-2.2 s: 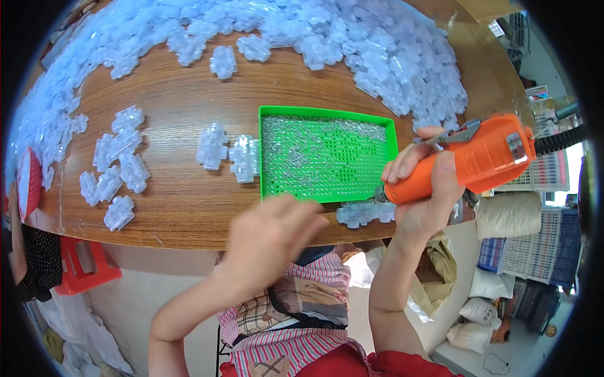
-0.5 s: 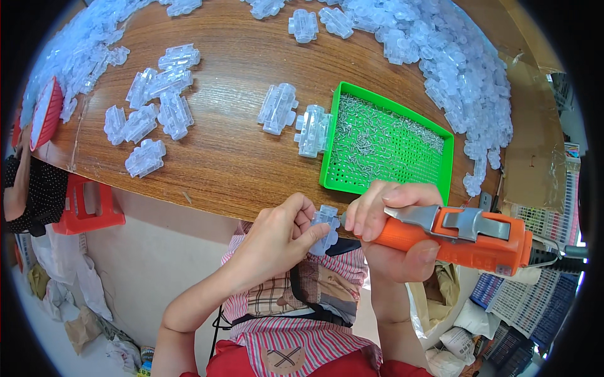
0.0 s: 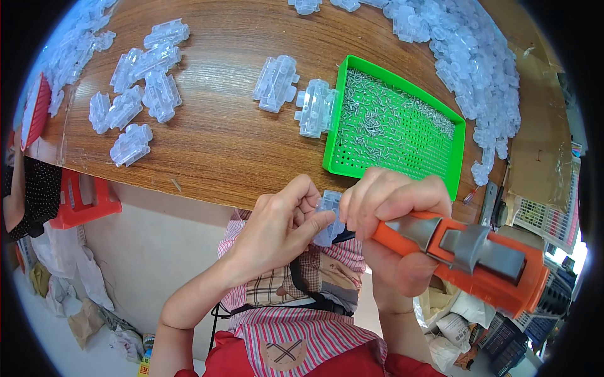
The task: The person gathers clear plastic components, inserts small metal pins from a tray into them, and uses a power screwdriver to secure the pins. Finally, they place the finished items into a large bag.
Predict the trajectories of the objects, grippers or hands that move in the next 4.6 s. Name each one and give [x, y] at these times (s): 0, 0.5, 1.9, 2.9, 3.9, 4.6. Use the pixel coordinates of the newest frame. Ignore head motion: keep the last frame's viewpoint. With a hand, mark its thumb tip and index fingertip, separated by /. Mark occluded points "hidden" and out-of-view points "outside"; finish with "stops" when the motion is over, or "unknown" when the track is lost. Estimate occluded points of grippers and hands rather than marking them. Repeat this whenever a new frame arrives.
orange power screwdriver: [453, 253] [450, 249] [473, 261] [463, 239] [526, 214] [516, 232]
clear plastic component: [328, 217] [329, 220] [336, 212] [325, 201] [232, 96] [315, 62]
left hand: [330, 220]/[309, 211] [332, 218]/[312, 212] [332, 211]/[313, 209] [315, 222]/[318, 206] [236, 111]/[219, 83] [320, 65]/[308, 42]
right hand: [426, 294]/[384, 203] [413, 268]/[371, 172] [460, 298]/[413, 190] [457, 274]/[398, 188] [534, 237]/[498, 169] [515, 249]/[487, 187]

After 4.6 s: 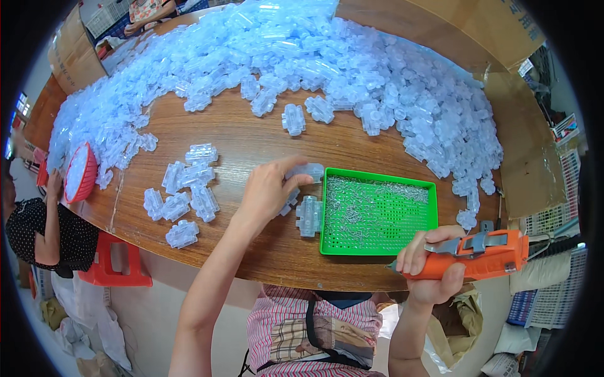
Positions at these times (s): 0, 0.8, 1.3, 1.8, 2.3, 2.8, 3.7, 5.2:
orange power screwdriver: [464, 256] [509, 249] [485, 265] [431, 269] [411, 277] [438, 277] [386, 281] [377, 295]
clear plastic component: hidden [424, 261] [374, 277] [341, 276] [344, 275] [336, 274] [334, 278] [326, 277]
left hand: [309, 176]/[300, 158] [415, 288]/[421, 272] [366, 294]/[369, 274] [342, 291]/[334, 261] [343, 290]/[336, 269] [340, 290]/[328, 263] [331, 281]/[321, 292] [325, 283]/[326, 296]
right hand: [462, 270]/[432, 234] [512, 250]/[485, 220] [491, 278]/[457, 228] [454, 284]/[399, 241] [403, 285]/[387, 266] [460, 311]/[411, 244] [392, 303]/[366, 271] [394, 347]/[361, 289]

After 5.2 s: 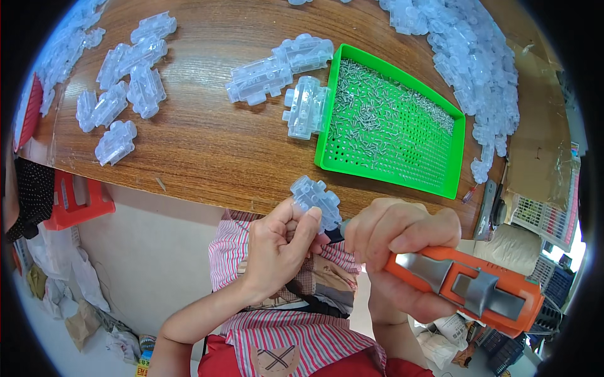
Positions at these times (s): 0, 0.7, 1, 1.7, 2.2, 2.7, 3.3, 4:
orange power screwdriver: [458, 286] [539, 242] [523, 145] hidden hidden hidden hidden hidden
clear plastic component: [304, 53] [304, 53] [304, 53] [310, 50] [272, 66] hidden hidden hidden
clear plastic component: [316, 203] [316, 200] [250, 113] [259, 86] [224, 96] [364, 276] hidden hidden
clear plastic component: [259, 79] [259, 79] [259, 79] [273, 62] [246, 84] hidden hidden hidden
clear plastic component: [306, 107] [306, 107] [306, 107] [289, 121] [364, 214] [400, 267] hidden hidden
large paper-lined sack: [439, 302] [439, 302] [439, 302] [439, 302] [439, 302] [439, 302] [412, 266] [397, 269]
left hand: [315, 212]/[312, 229] [317, 209]/[312, 223] [248, 122]/[226, 130] [264, 116]/[263, 50] [226, 110]/[217, 70] [371, 289]/[374, 259] [380, 268]/[384, 246] [347, 269]/[343, 261]
right hand: [436, 349]/[397, 247] [513, 280]/[475, 135] [466, 150]/[483, 110] [288, 140]/[291, 78] [286, 75]/[293, 52] [411, 256]/[395, 249] [391, 266]/[386, 268] [345, 288]/[341, 290]

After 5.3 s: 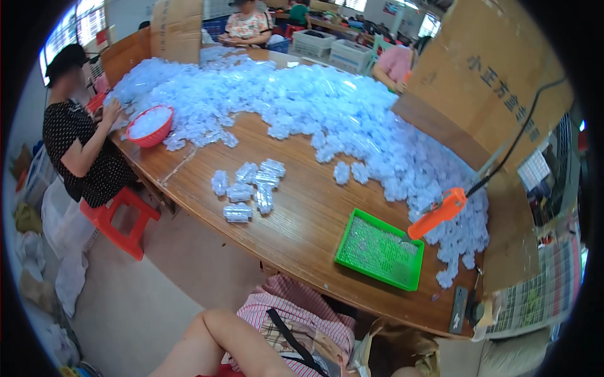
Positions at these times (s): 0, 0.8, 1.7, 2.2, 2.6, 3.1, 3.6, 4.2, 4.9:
clear plastic component: [273, 169] [273, 169] [272, 169] [284, 169] [311, 167] [332, 284] [333, 274] [334, 271] [329, 271]
clear plastic component: [267, 180] [267, 180] hidden hidden [294, 169] [306, 211] [322, 269] [369, 295] [356, 285]

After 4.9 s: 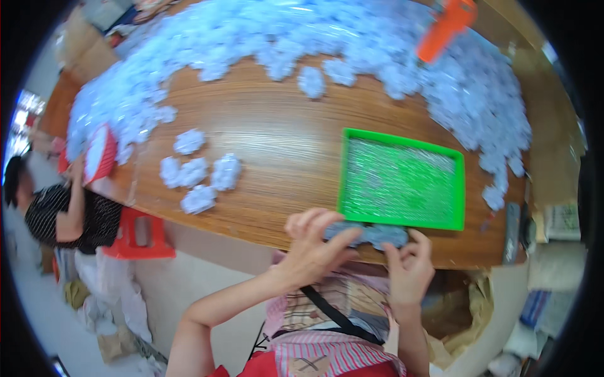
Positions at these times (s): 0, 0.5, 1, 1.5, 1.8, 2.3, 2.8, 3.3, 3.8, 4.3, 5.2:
clear plastic component: [342, 233] [347, 231] [347, 231] [347, 231] [347, 231] [347, 231] [347, 231] [347, 231] [347, 231] [354, 233] [343, 236]
clear plastic component: [226, 172] [241, 175] [376, 257] [440, 254] [430, 246] [420, 241] stops
clear plastic component: [198, 199] [198, 199] [198, 199] [198, 199] [198, 199] [198, 199] [208, 199] [382, 251] [453, 250] [446, 245] [451, 242]
left hand: [349, 255]/[354, 235] [243, 187]/[227, 152] [349, 266]/[385, 241] [359, 272]/[386, 248] [360, 270]/[388, 243] [357, 258]/[374, 224] [209, 215]/[193, 191] [359, 266]/[364, 254] [353, 255]/[356, 218] [353, 251]/[350, 225] [334, 194]/[327, 170]
right hand: [389, 247]/[410, 234] [419, 255]/[414, 253] [386, 265]/[391, 234] [439, 255]/[455, 237] [427, 251]/[443, 249] [446, 251]/[455, 244] [443, 259]/[447, 252] [370, 271]/[383, 234] [451, 256]/[461, 241] [451, 249]/[464, 241] [373, 190]/[375, 182]

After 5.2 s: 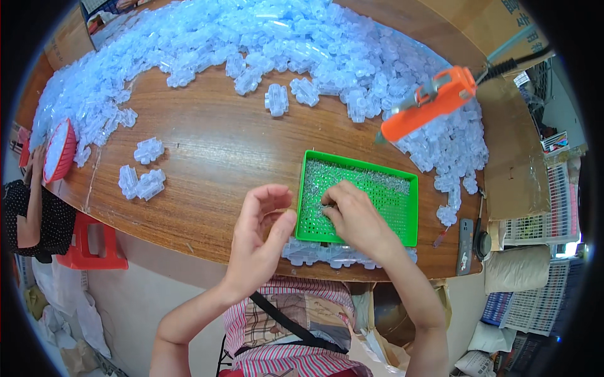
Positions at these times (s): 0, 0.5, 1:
bunch of small metal pins: [327, 207] [357, 200] [346, 236]
left hand: [291, 215]/[284, 191] [299, 167]/[331, 159] [340, 176]/[376, 163]
right hand: [327, 210]/[329, 202] [351, 206]/[351, 201] [372, 237]/[347, 226]

